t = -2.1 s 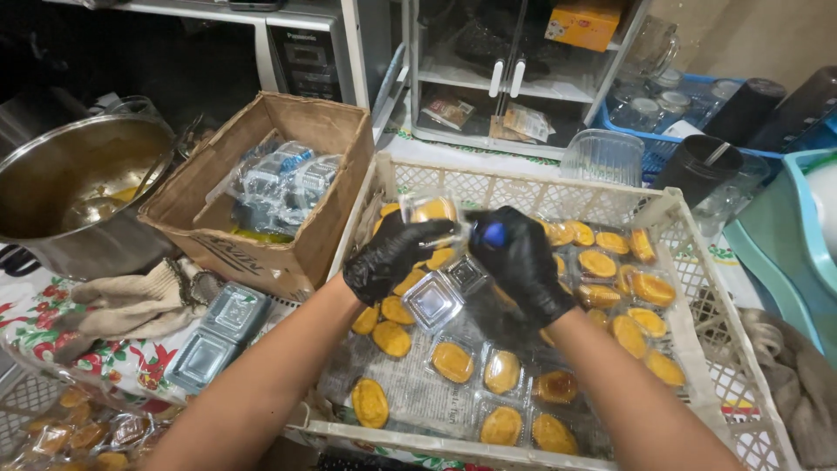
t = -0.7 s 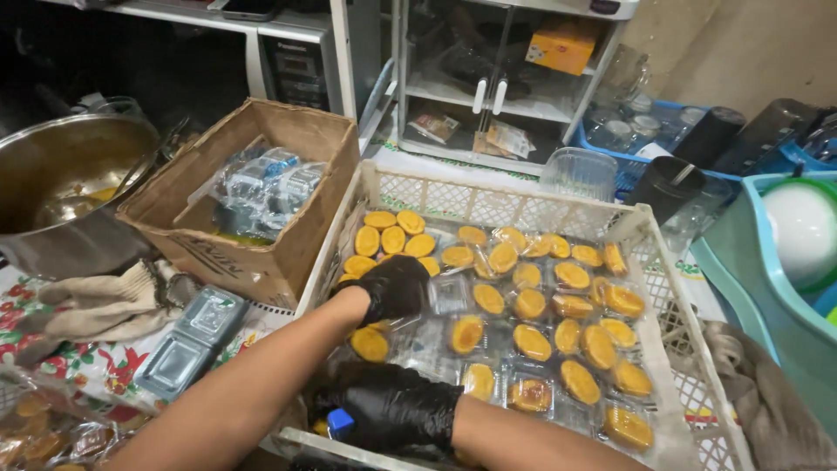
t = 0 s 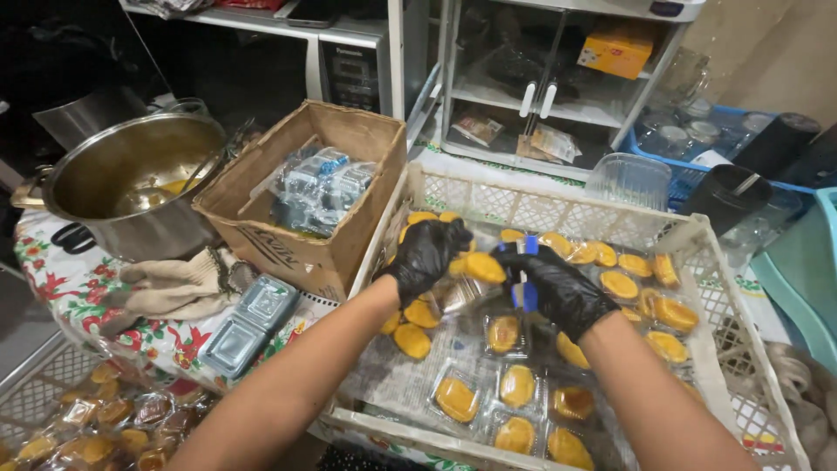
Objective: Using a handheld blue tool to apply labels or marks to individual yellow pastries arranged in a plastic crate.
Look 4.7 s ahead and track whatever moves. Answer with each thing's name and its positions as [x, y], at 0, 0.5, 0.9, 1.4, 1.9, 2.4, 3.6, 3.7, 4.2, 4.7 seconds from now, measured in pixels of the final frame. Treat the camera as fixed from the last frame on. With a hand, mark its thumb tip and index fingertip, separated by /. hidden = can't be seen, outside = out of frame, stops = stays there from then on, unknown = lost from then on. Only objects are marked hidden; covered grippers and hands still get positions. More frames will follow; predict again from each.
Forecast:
blue stapler: [526, 272] [559, 233] [521, 245] [530, 240] [462, 306] [459, 306] [550, 225] [515, 252] [539, 230] [468, 280]
oval yellow pastry: [484, 268] [504, 229] [470, 240] [560, 204] hidden hidden hidden hidden hidden hidden
clear plastic clamshell case: [458, 262] [493, 255] [467, 237] [560, 206] hidden hidden hidden hidden hidden hidden
yellow pastry in clear case: hidden [456, 297] [456, 297] [456, 297] [465, 257] [442, 251] [466, 230] [469, 245] [516, 216] hidden
yellow pastry in clear case: hidden hidden hidden hidden hidden hidden hidden hidden [446, 256] [432, 242]
left hand: [466, 240]/[468, 238] [479, 238]/[500, 220] [503, 228]/[482, 245] [474, 267]/[478, 250] [460, 274]/[454, 271] [439, 227]/[431, 241] [478, 218]/[482, 219] [482, 235]/[480, 226] [445, 231]/[436, 225] [432, 241]/[425, 241]
right hand: [486, 258]/[492, 258] [518, 213]/[527, 216] [495, 248]/[498, 247] [504, 230]/[515, 249] [445, 327]/[453, 299] [452, 311]/[457, 290] [493, 225]/[501, 228] [491, 243]/[498, 244] [493, 231]/[509, 238] [457, 276]/[465, 250]

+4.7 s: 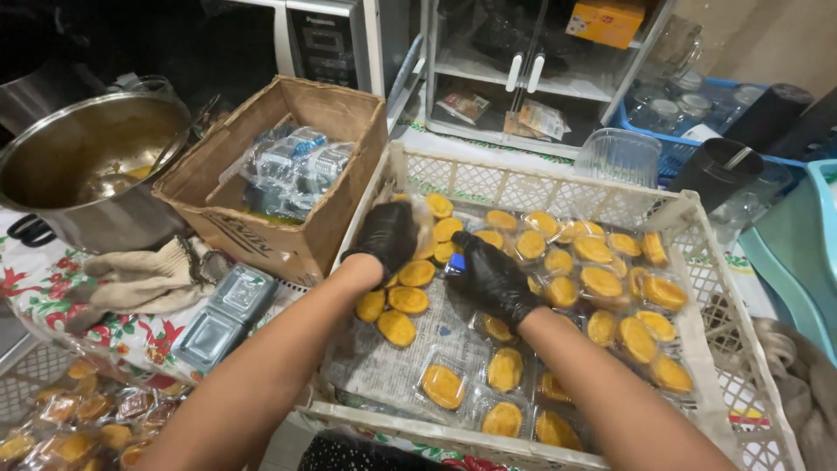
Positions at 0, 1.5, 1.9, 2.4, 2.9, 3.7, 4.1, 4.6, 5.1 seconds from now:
blue stapler: [456, 263] [516, 206] [489, 244] [499, 229] [450, 240] [517, 214] [573, 192] [507, 197] [478, 236]
yellow pastry in clear case: [418, 225] [446, 214] [453, 232] hidden hidden hidden hidden hidden hidden
oval yellow pastry: hidden hidden hidden hidden hidden [505, 211] [540, 179] [469, 186] [436, 220]
left hand: [418, 224]/[411, 224] [464, 214]/[463, 195] [483, 253]/[479, 237] [428, 255]/[394, 208] [421, 222]/[411, 221] [432, 203]/[420, 231] [430, 216]/[431, 203] [437, 193]/[456, 170] [472, 235]/[464, 213]
right hand: [445, 260]/[453, 233] [472, 227]/[483, 210] [479, 251]/[492, 247] [457, 245]/[466, 224] [422, 261]/[449, 210] [487, 228]/[504, 197] [526, 190]/[547, 166] [473, 198]/[487, 187] [474, 246]/[476, 234]

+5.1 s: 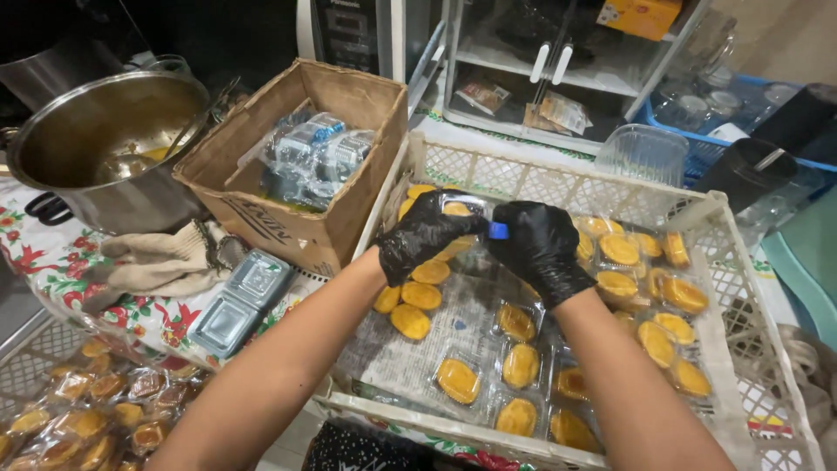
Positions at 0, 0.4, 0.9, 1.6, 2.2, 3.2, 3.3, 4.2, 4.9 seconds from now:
blue stapler: [498, 230] [560, 201] [412, 326] [434, 280] [510, 198] [498, 229] [497, 231] [476, 261] [576, 186]
oval yellow pastry: [456, 213] [603, 170] hidden hidden hidden hidden hidden hidden hidden
clear plastic clamshell case: [460, 213] [599, 172] hidden hidden hidden hidden hidden hidden hidden
oval yellow pastry: [409, 321] [409, 321] [399, 318] [411, 292] [482, 178] [456, 244] [458, 244] [432, 245] hidden
clear plastic clamshell case: hidden hidden hidden [434, 190] [477, 180] [463, 229] [465, 231] [435, 249] hidden
left hand: [493, 229]/[486, 206] [478, 226]/[453, 209] [456, 253]/[447, 220] [446, 178]/[455, 183] [471, 197]/[481, 162] [490, 227]/[485, 205] [491, 228]/[487, 205] [456, 206]/[463, 214] [273, 296]/[275, 274]
right hand: [494, 241]/[497, 229] [515, 195]/[524, 213] [408, 343]/[417, 315] [417, 315]/[411, 280] [486, 190]/[503, 168] [501, 240]/[504, 223] [500, 242]/[501, 226] [461, 257]/[449, 231] [566, 192]/[566, 187]

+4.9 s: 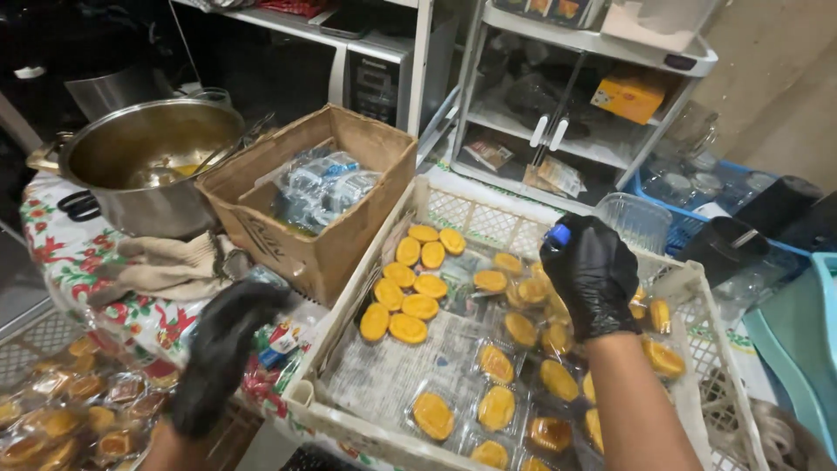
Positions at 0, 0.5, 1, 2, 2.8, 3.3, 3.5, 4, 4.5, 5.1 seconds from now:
blue stapler: [558, 235] [425, 331] [413, 339] [415, 345] [417, 346] [437, 311] [527, 246] [569, 239] [535, 240] [544, 240]
oval yellow pastry: [408, 328] [408, 328] [401, 336] [405, 348] [405, 348] [475, 267] [510, 226] [551, 217] [508, 229] [486, 245]
small stack of clear clamshell cases: hidden [249, 304] [253, 307] [235, 309] [225, 293] [223, 297] [381, 349] [415, 386] [393, 379] [393, 379]
left hand: [271, 303]/[276, 284] [270, 339]/[231, 329] [266, 336]/[233, 335] [263, 336]/[226, 322] [255, 329]/[209, 321] [260, 332]/[222, 301] [367, 362]/[372, 360] [435, 338]/[419, 329] [491, 258]/[500, 206] [489, 233]/[497, 232]
right hand: [549, 240]/[550, 235] [437, 343]/[429, 337] [418, 347]/[401, 322] [424, 360]/[404, 335] [426, 363]/[407, 334] [430, 294]/[437, 305] [498, 241]/[517, 224] [541, 226]/[564, 215] [502, 241]/[525, 219] [504, 235]/[507, 241]

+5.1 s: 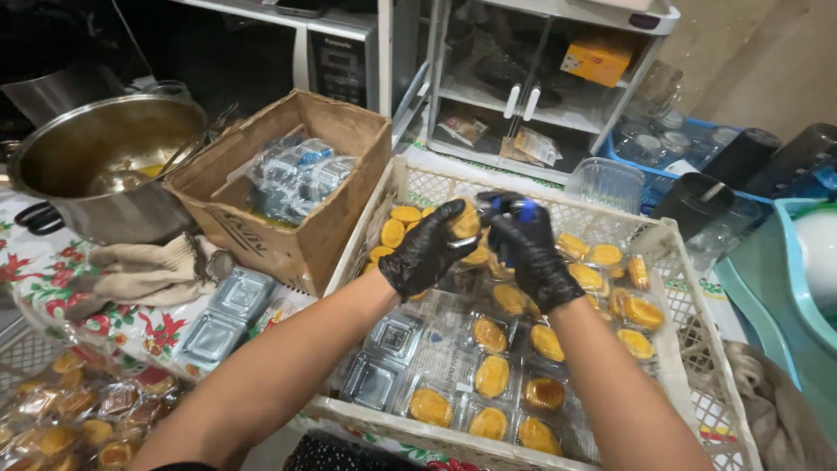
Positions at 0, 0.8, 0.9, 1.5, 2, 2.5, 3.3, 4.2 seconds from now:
blue stapler: [521, 209] [489, 244] [489, 240] [486, 252] [401, 317] [529, 221] [423, 318] [528, 216]
oval yellow pastry: [464, 220] [462, 239] [461, 243] hidden hidden hidden hidden hidden
small stack of clear clamshell cases: [383, 357] [383, 357] [383, 357] [383, 357] [376, 370] [473, 244] [436, 240] [431, 281]
left hand: [466, 207]/[474, 205] [478, 238]/[477, 238] [467, 229]/[476, 228] [447, 226]/[449, 212] [443, 219]/[444, 211] [481, 266]/[476, 251] [433, 221]/[414, 226] [472, 218]/[465, 196]
right hand: [481, 207]/[484, 213] [487, 255]/[495, 247] [483, 246]/[492, 239] [479, 279]/[488, 249] [392, 333]/[405, 305] [494, 229]/[502, 222] [415, 338]/[420, 315] [490, 214]/[504, 192]

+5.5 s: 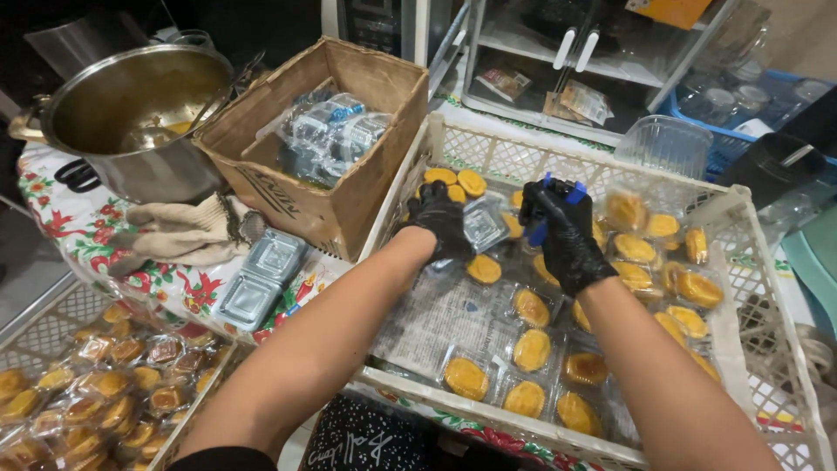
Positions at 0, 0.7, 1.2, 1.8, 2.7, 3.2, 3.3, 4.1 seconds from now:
blue stapler: [558, 199] [455, 240] [457, 266] [556, 179] [559, 185] [593, 193] [590, 185] [455, 180]
small stack of clear clamshell cases: [473, 233] [450, 159] [460, 163] [471, 272] [471, 272] [482, 311] [494, 295] [480, 311]
clear plastic clamshell case: hidden hidden hidden [496, 209] [530, 163] hidden hidden hidden
yellow pastry in clear case: [484, 268] [454, 277] [428, 322] stops
left hand: [477, 249]/[458, 198] [458, 168]/[452, 169] [472, 167]/[456, 181] [487, 201]/[501, 147] [490, 193]/[501, 191] [466, 284]/[487, 260] [472, 291]/[488, 262] [437, 265]/[442, 247]
right hand: [530, 180]/[534, 196] [441, 262]/[454, 229] [459, 282]/[453, 265] [509, 184]/[534, 148] [525, 183]/[535, 187] [567, 169]/[566, 177] [565, 167]/[565, 172] [448, 209]/[454, 184]

